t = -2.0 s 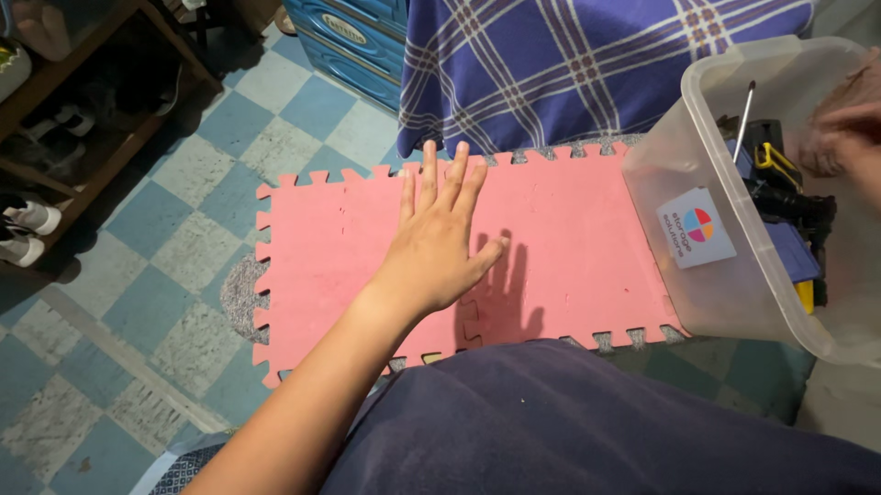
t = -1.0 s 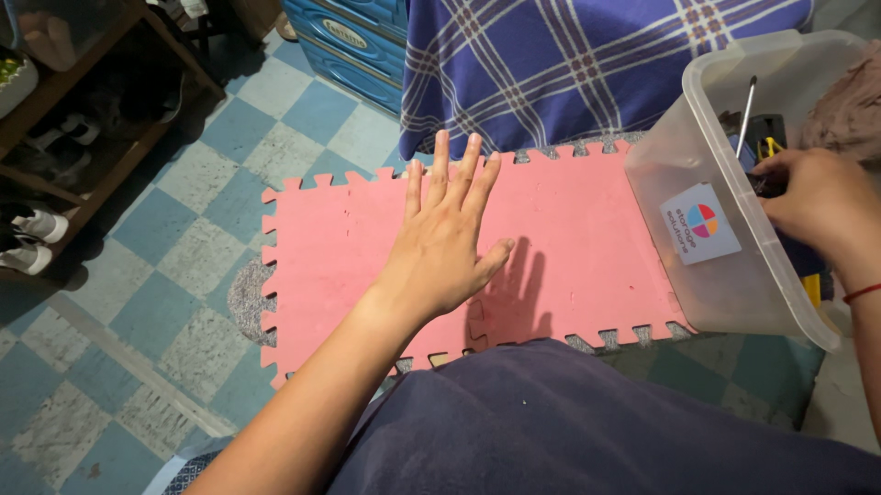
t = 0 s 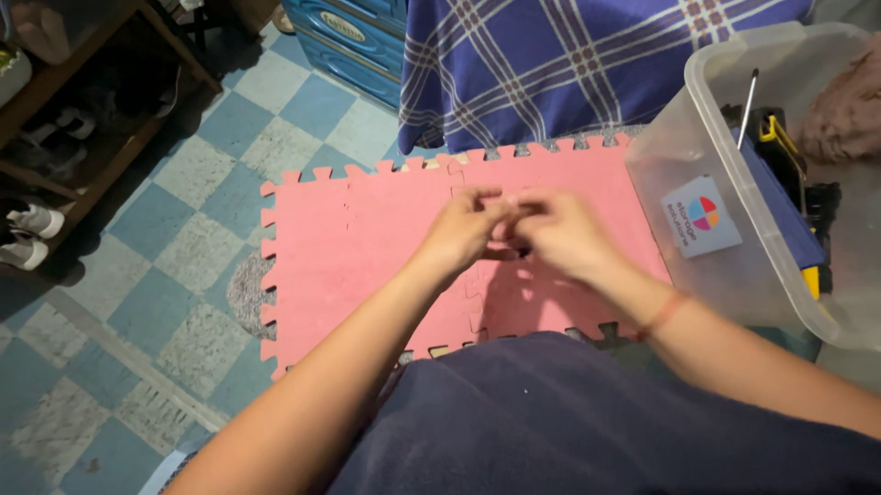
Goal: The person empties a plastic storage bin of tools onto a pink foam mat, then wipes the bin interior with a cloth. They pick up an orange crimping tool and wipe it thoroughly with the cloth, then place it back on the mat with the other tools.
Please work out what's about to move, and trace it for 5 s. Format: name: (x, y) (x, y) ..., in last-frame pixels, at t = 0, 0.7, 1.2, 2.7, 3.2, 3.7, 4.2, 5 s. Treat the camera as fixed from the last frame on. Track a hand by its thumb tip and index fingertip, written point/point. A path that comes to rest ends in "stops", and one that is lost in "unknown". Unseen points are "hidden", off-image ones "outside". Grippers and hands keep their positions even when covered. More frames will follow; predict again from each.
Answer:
small black flashlight: (518, 237) (505, 248) (397, 219) (373, 238) (373, 238) (373, 238) (355, 235) (349, 238)
long screwdriver with dark handle: (741, 138) (741, 138) (741, 138) (540, 170) (329, 197) (343, 251) (331, 257) (331, 257)
yellow and black utility knife: (782, 142) (782, 142) (782, 142) (782, 142) (780, 139) (779, 137) (806, 82) (419, 236)
left hand: (512, 203)/(511, 200) (512, 281)/(492, 235) (409, 244)/(381, 204) (523, 223)/(517, 177) (341, 234)/(330, 213) (360, 256)/(331, 250) (367, 252)/(338, 227) (429, 243)/(403, 210)
right hand: (518, 223)/(501, 212) (519, 273)/(517, 222) (560, 199)/(548, 161) (528, 196)/(527, 168) (749, 134)/(765, 100) (771, 160)/(786, 130) (825, 36)/(825, 31) (450, 225)/(455, 205)

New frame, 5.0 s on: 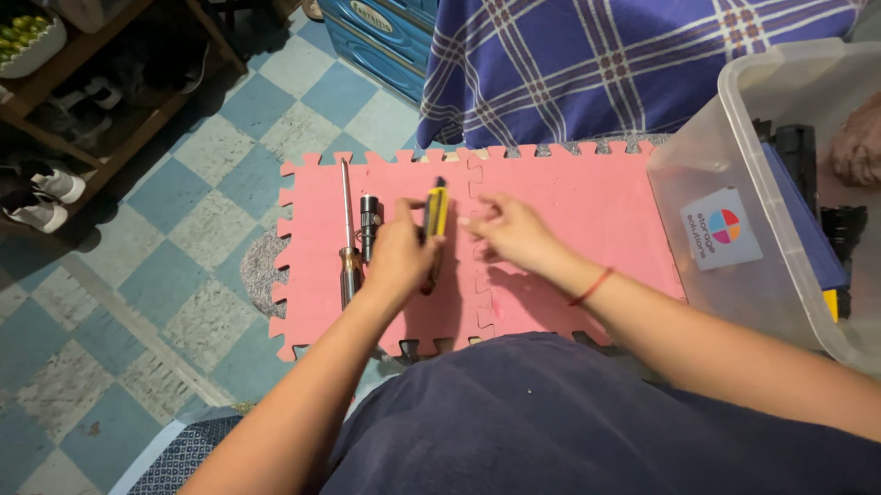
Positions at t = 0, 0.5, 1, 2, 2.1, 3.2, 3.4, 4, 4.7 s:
clear plastic storage bin: (796, 199) (796, 199) (795, 213) (670, 192) stops
yellow and black utility knife: (435, 227) (412, 207) (408, 246) stops
blue plastic case with white label: (807, 227) (807, 227) (807, 227) (807, 227) (807, 227) (677, 208) (725, 141) (306, 195) (317, 245)
left hand: (442, 237)/(418, 202) (406, 238)/(401, 201) (597, 232)/(598, 204) (529, 188)/(553, 158) (525, 191)/(550, 161) (473, 176)/(487, 169) (492, 152)/(509, 152) (281, 168)/(288, 162) (287, 224)/(298, 223)
right hand: (464, 220)/(469, 201) (840, 142)/(853, 108) (872, 177)/(866, 174) (739, 177)/(764, 175) (734, 177)/(757, 168) (709, 179)/(729, 180) (774, 119)/(778, 130) (539, 161)/(530, 134) (678, 139)/(676, 122)

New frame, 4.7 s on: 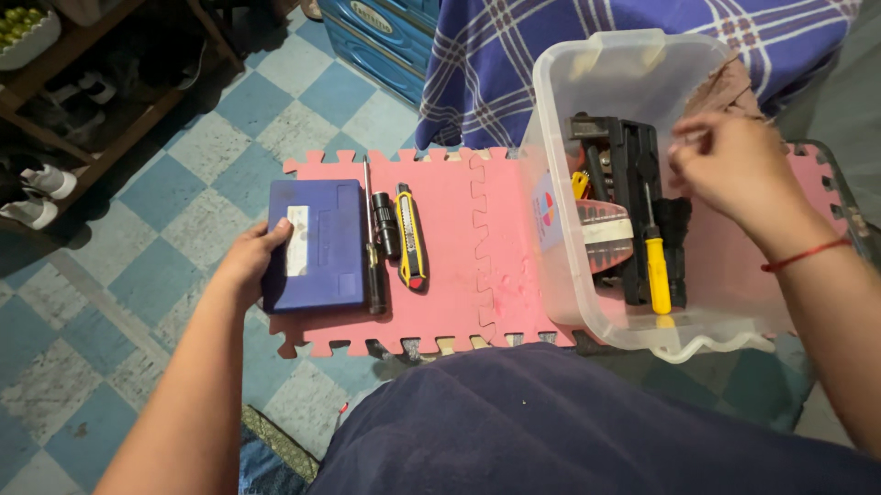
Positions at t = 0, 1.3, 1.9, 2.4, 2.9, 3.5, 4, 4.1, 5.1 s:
blue plastic case with white label: (317, 245) (325, 252) (351, 258) stops
long dark gray plastic case: (637, 206) (646, 216) (713, 122) (566, 129) (305, 200) (311, 234) stops
clear and red taped bit case: (603, 234) (603, 234) (603, 234) (603, 234) (603, 234) (607, 246) (616, 227) (634, 174) (307, 222)
metal try square: (592, 129) (592, 129) (592, 129) (592, 129) (592, 129) (592, 129) (592, 129) (592, 129) (622, 193)
left hand: (287, 223)/(297, 222) (350, 193)/(321, 155) (419, 160)/(403, 130) (509, 108)/(532, 127) (290, 198)/(286, 192) (293, 242)/(273, 237) (364, 172)/(352, 155) (418, 159)/(416, 143) (303, 215)/(285, 211)
right hand: (677, 150)/(676, 133) (620, 171)/(657, 157) (767, 27)/(780, 25) (644, 28)/(604, 21) (633, 129)/(621, 120) (617, 243)/(638, 210) (623, 225)/(637, 205) (649, 172)/(653, 165) (633, 209)/(639, 193)

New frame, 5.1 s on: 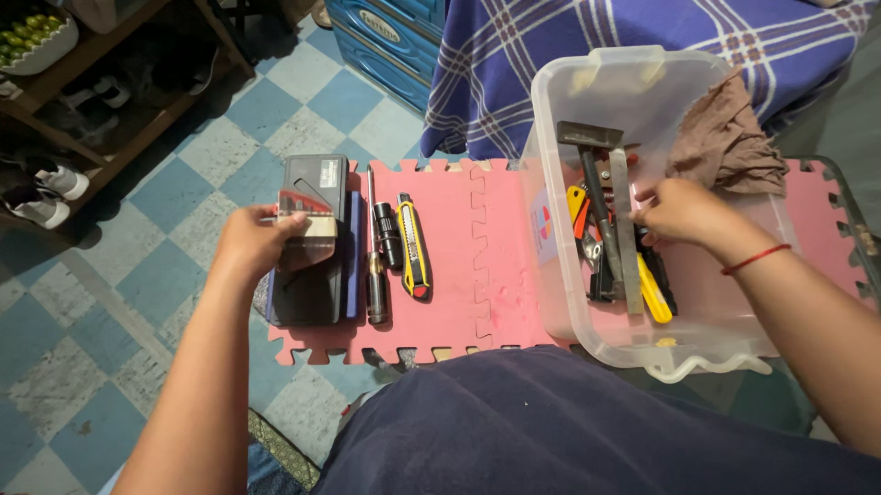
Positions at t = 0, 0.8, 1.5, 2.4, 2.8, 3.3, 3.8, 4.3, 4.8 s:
clear and red taped bit case: (308, 227) (312, 239) (306, 246) stops
metal try square: (622, 199) (636, 198) (452, 58) (424, 227) (425, 237) stops
claw hammer with black handle: (602, 220) (602, 220) (602, 220) (602, 220) (601, 221) (623, 198) (668, 161) (486, 190) (377, 230)
left hand: (305, 219)/(287, 215) (308, 203)/(276, 192) outside/(310, 7) (420, 248)/(408, 236) (420, 260)/(409, 248) (408, 215)/(412, 231) (422, 154)/(428, 170) (501, 192)/(479, 171) (382, 247)/(370, 245)
right hand: (633, 216)/(639, 199) (643, 194)/(635, 187) (576, 57)/(562, 68) (587, 107)/(581, 81) (603, 215)/(619, 223) (613, 211)/(618, 216) (647, 139)/(606, 141) (524, 190)/(505, 165) (566, 134)/(563, 99)

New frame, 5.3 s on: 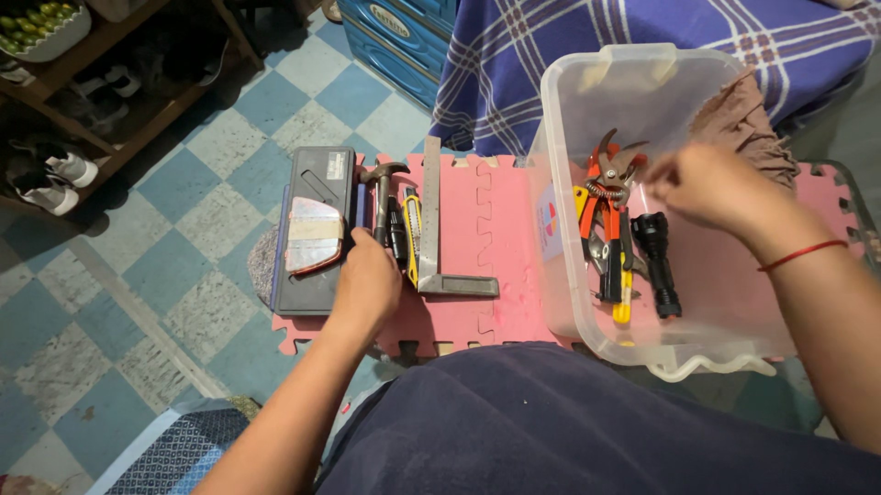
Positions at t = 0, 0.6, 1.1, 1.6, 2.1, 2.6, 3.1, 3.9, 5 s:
rusty pruning shears: (610, 186) (611, 185) (684, 114) (510, 130) (428, 228) (428, 242) (434, 244) (427, 253) (427, 253)
orange crimping tool with black grips: (600, 220) (600, 220) (600, 220) (600, 220) (600, 220) (602, 220) (606, 221) (614, 159) (433, 153)
left hand: (386, 249)/(368, 240) (397, 246)/(378, 250) (408, 187)/(401, 202) (468, 148)/(481, 139) (412, 226)/(412, 218) (415, 243)/(404, 236) (408, 230)/(410, 229) (411, 144)/(431, 175) (418, 152)/(438, 142)
right hand: (653, 190)/(650, 183) (623, 234)/(635, 233) (678, 178)/(688, 174) (558, 195)/(546, 171) (623, 168)/(621, 163) (605, 241)/(631, 251) (611, 238)/(636, 254) (630, 178)/(613, 161) (540, 172)/(515, 169)

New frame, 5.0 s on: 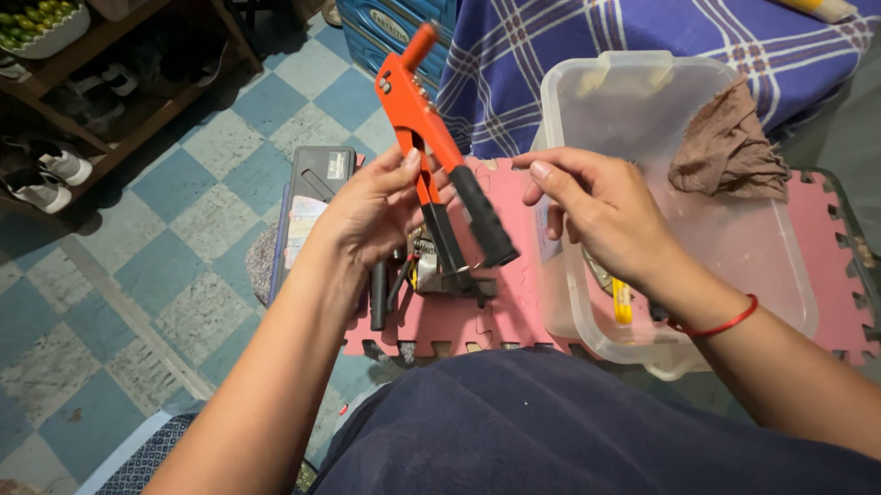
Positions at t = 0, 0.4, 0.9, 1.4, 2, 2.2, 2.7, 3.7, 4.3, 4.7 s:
orange crimping tool with black grips: (434, 148) (437, 177) (472, 233) (482, 239) stops
yellow-handled screwdriver: (622, 296) (622, 296) (622, 296) (622, 296) (625, 283) (624, 284) (601, 188) (441, 267) (450, 271) (450, 272)
large black flashlight: (655, 269) (655, 269) (655, 269) (655, 269) (655, 269) (655, 269) (655, 269) (655, 269) (649, 271) (638, 248)
left hand: (419, 149)/(439, 139) (429, 176)/(430, 163) (468, 226)/(469, 215) (475, 235)/(455, 217) (446, 221)/(444, 210) (447, 215)/(446, 206) (486, 160)/(499, 168) (450, 244)/(424, 245) (443, 232)/(428, 253) (444, 193)/(440, 214)
right hand: (540, 169)/(515, 166) (593, 147)/(572, 134) (613, 173)/(600, 159) (616, 188)/(605, 176) (619, 257)/(651, 273) (616, 277)/(637, 286) (600, 170)/(596, 187) (644, 229)/(655, 201) (631, 250)/(650, 218) (630, 218)/(637, 191)

